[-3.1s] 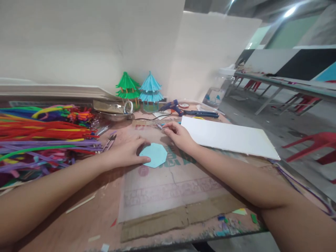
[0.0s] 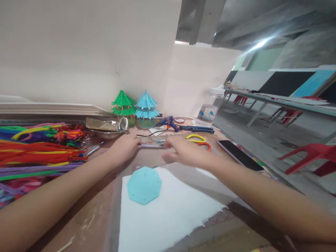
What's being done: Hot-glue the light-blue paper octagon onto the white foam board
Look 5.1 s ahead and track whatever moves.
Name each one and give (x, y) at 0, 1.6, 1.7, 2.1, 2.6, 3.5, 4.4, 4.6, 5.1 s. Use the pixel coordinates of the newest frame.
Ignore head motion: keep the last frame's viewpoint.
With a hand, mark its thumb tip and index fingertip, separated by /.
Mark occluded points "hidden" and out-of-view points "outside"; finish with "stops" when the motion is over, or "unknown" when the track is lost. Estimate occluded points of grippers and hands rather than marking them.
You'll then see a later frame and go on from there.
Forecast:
light-blue paper octagon: (144, 185) (144, 185) (144, 185) (144, 185) (144, 185) (150, 184) (143, 191) stops
dark blue hot glue gun: (168, 122) (168, 122) (168, 122) (168, 122) (169, 123) (181, 129) (168, 123) (167, 123) (173, 124)
light-blue pen: (158, 141) (114, 170) (115, 170) (116, 163) (118, 161) (116, 162) stops
gray-purple pen: (152, 146) (105, 164) (106, 164) hidden hidden (107, 162) stops
left hand: (138, 144)/(140, 146) (102, 157)/(99, 160) (102, 164)/(101, 164) (103, 179)/(110, 176) (109, 177)/(111, 172) (143, 175)/(139, 172) (138, 175)/(143, 169) (125, 154)/(129, 148) (114, 149)/(116, 148)
right hand: (164, 154)/(165, 151) (113, 158)/(111, 157) (117, 156)/(113, 155) (171, 144)/(169, 142) (172, 129)/(171, 125) (174, 135)/(174, 141) (168, 127)/(169, 130) (170, 128)/(169, 128) (175, 129)/(175, 129)

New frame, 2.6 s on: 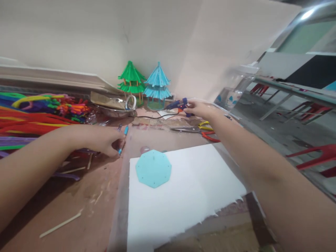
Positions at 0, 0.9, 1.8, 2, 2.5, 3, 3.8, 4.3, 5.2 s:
dark blue hot glue gun: (180, 105) (197, 112) (179, 105) (178, 106) (184, 107) stops
left hand: (115, 156)/(117, 151) (151, 157)/(145, 154) (146, 157)/(150, 152) (132, 133)/(136, 128) (120, 127)/(121, 127) (118, 125)/(116, 127) (109, 130)/(117, 130) (107, 133)/(112, 130) (160, 155)/(160, 157)
right hand: (183, 112)/(182, 108) (187, 118)/(186, 125) (179, 110)/(179, 113) (180, 111)/(179, 112) (186, 113)/(186, 113) (186, 112)/(187, 111) (174, 140)/(174, 145) (174, 143)/(171, 146) (169, 144)/(164, 138)

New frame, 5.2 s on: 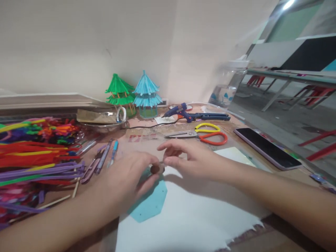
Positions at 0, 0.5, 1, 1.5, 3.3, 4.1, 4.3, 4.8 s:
light-blue paper octagon: (150, 201) (148, 201) (154, 182) (165, 183) (161, 187) stops
dark blue hot glue gun: (178, 111) (178, 111) (178, 111) (178, 111) (178, 110) (191, 99) (195, 96) (187, 104)
small glue-stained white paper square: (165, 120) (165, 120) (165, 120) (165, 120) (164, 119) (167, 116) (165, 112) (167, 118)
small brown pebble: (156, 169) (162, 163) (168, 158) (175, 151) (169, 159) stops
left hand: (152, 173)/(153, 175) (150, 175)/(158, 164) (159, 213)/(155, 166) (160, 199)/(158, 198) (147, 124)/(149, 126) (164, 119)/(161, 114) (161, 113)/(159, 114) (170, 109)/(158, 119)
right hand: (161, 160)/(156, 153) (156, 167)/(147, 163) (156, 144)/(158, 142) (169, 154)/(167, 151) (187, 119)/(185, 110) (187, 109)/(189, 105) (189, 107)/(192, 101) (183, 112)/(183, 112)

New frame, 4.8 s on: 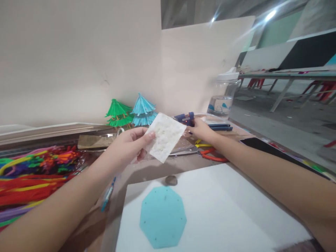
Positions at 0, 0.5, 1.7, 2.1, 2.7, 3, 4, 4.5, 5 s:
dark blue hot glue gun: (185, 119) (181, 123) hidden hidden (174, 139) stops
small glue-stained white paper square: (165, 137) (158, 146) (171, 163) (170, 156) (173, 178) (168, 195) (162, 191) (162, 190) (163, 176)
left hand: (162, 135)/(154, 142) (157, 152)/(152, 150) (147, 155)/(147, 159) unknown
right hand: (182, 127)/(183, 127) (178, 135)/(179, 131) (174, 167)/(179, 162) (176, 163)/(179, 160) (175, 198)/(181, 204) (181, 216)/(190, 221) (183, 180)/(179, 180) (186, 178)/(185, 182) (179, 172)/(187, 149)

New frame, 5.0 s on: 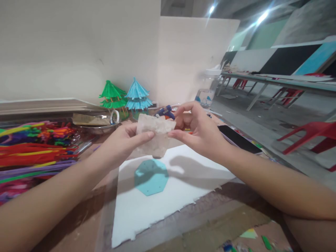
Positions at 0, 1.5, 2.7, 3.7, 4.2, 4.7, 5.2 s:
small glue-stained white paper square: (155, 134) (143, 130) (156, 133) (158, 131) (159, 136) (161, 133) (155, 132)
left hand: (161, 135)/(161, 136) (143, 116)/(144, 121) (154, 135)/(158, 144) (149, 126)/(143, 129) (154, 140)/(148, 144) (148, 130)/(137, 116) (143, 127)/(141, 132)

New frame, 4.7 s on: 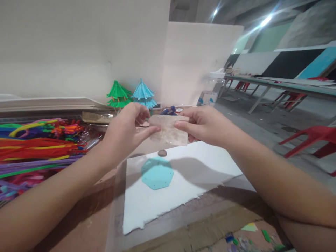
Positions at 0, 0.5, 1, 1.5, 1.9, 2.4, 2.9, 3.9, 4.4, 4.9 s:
dark blue hot glue gun: (169, 111) (169, 111) (169, 111) (169, 111) (170, 111) (170, 111) (177, 105) (172, 110) (175, 113) (171, 113)
small glue-stained white paper square: (169, 131) (162, 130) (169, 132) (181, 124) (157, 114) (146, 118) (152, 118) (164, 118) stops
left hand: (157, 127)/(147, 114) (153, 124)/(150, 130) (139, 122)/(137, 126) (184, 191)/(181, 196) (146, 109)/(145, 114) (143, 116)/(139, 116) unknown
right hand: (172, 124)/(183, 132) (167, 133)/(172, 140) (174, 129)/(183, 136) (181, 119)/(188, 123) (166, 105)/(169, 113) (172, 118)/(171, 114) (179, 111)/(177, 109) (176, 115)/(175, 113) (180, 121)/(181, 120) (160, 153)/(157, 147)

